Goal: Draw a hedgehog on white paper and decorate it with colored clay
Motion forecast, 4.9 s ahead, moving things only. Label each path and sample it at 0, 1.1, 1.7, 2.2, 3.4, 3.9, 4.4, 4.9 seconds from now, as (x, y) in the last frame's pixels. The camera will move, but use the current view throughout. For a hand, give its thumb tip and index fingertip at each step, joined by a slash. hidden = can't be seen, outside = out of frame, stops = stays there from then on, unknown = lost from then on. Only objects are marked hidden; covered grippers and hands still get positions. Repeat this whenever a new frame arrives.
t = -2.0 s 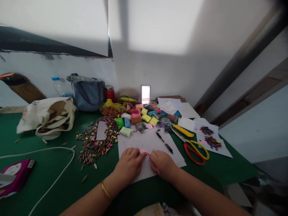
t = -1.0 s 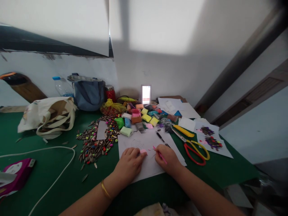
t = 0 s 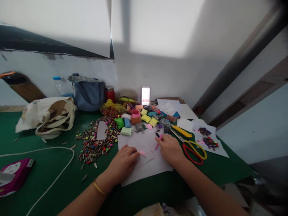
pink plastic clay tool: (159, 142) (157, 146) (160, 136) stops
small white paper with hedgehog drawing: (146, 154) (144, 154) (140, 151) (139, 146) (138, 148) (138, 148) (139, 151) (140, 151)
small pink clay piece: (142, 154) (141, 153) (141, 153) (141, 153) (135, 145) stops
left hand: (135, 160)/(142, 156) (140, 170)/(136, 157) (128, 154)/(131, 154) (128, 153)/(134, 148) stops
right hand: (161, 145)/(155, 140) (151, 139)/(152, 140) (150, 148)/(146, 144) (147, 149)/(145, 147) (142, 154)/(135, 148) (145, 149)/(139, 143) (146, 148)/(142, 145) (146, 149)/(141, 147)

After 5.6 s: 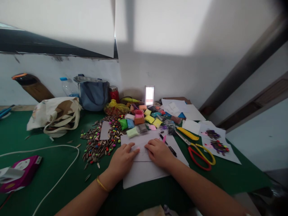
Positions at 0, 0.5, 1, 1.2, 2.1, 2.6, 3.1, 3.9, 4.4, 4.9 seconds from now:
pink plastic clay tool: (164, 139) (164, 139) (164, 139) (164, 139) (164, 139) (164, 139) (164, 139) (167, 139) (140, 150) (140, 150)
left hand: (132, 155)/(139, 149) (132, 154)/(140, 148) (126, 154)/(136, 151) (129, 154)/(137, 152) (128, 156)/(135, 153) (128, 156)/(135, 154) (130, 156)/(136, 153) (131, 159)/(134, 142) (133, 159)/(135, 144) (134, 160)/(135, 143)
right hand: (149, 150)/(144, 148) (148, 150)/(144, 148) (149, 150)/(144, 148) (149, 150)/(144, 148) (149, 150)/(144, 147) (149, 151)/(144, 148) (149, 150)/(144, 148) (164, 138)/(167, 140) (142, 155)/(141, 155) (142, 153)/(144, 155)

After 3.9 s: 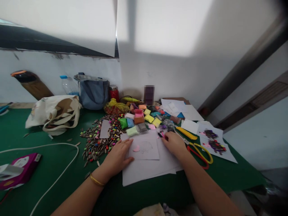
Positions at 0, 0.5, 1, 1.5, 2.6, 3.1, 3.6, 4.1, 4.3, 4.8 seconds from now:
pink plastic clay tool: (166, 138) (141, 148) (141, 148) (141, 149) (147, 144) stops
left hand: (131, 158)/(134, 141) (133, 158)/(135, 142) (133, 159)/(135, 142) (133, 159)/(135, 145) (132, 160)/(136, 150) (134, 159)/(139, 149) (136, 160)/(141, 148) (138, 159)/(140, 148) stops
right hand: (163, 137)/(166, 140) (141, 153)/(140, 154) (141, 152)/(143, 154) (143, 150)/(145, 151) (149, 144)/(147, 145) stops

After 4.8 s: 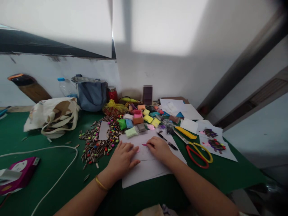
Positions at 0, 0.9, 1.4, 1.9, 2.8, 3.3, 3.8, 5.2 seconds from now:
pink plastic clay tool: (146, 145) (146, 145) (146, 145) (146, 145) (146, 144) (146, 143) (148, 144) (241, 189)
left hand: (138, 161)/(139, 148) (134, 161)/(138, 153) (133, 160)/(136, 146) (134, 160)/(137, 150) (132, 155)/(135, 152) (134, 151)/(133, 151) (133, 151)/(132, 150) (131, 143)/(130, 148)
right hand: (148, 144)/(147, 146) (149, 144)/(147, 146) (150, 144)/(148, 145) (151, 146)/(151, 144) (151, 144)/(150, 144) (151, 144)/(150, 144) (153, 143)/(152, 145) (198, 172)/(183, 167)

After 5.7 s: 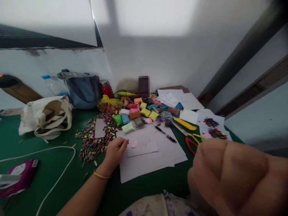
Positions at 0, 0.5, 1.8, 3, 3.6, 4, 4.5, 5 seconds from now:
pink plastic clay tool: (217, 170) (200, 149) (150, 137) (150, 137) (150, 137) (151, 133) stops
thin wooden stick: hidden hidden hidden (153, 122) (144, 139) (145, 133) stops
left hand: (127, 141)/(127, 146) (127, 141)/(127, 146) (131, 144)/(132, 138) stops

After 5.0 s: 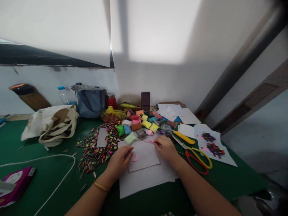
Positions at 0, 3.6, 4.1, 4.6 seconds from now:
thin wooden stick: (149, 142) (171, 149) (171, 149) (146, 140)
left hand: (132, 153)/(135, 149) (138, 161)/(140, 160) (135, 159)/(139, 156) (135, 157)/(138, 152)

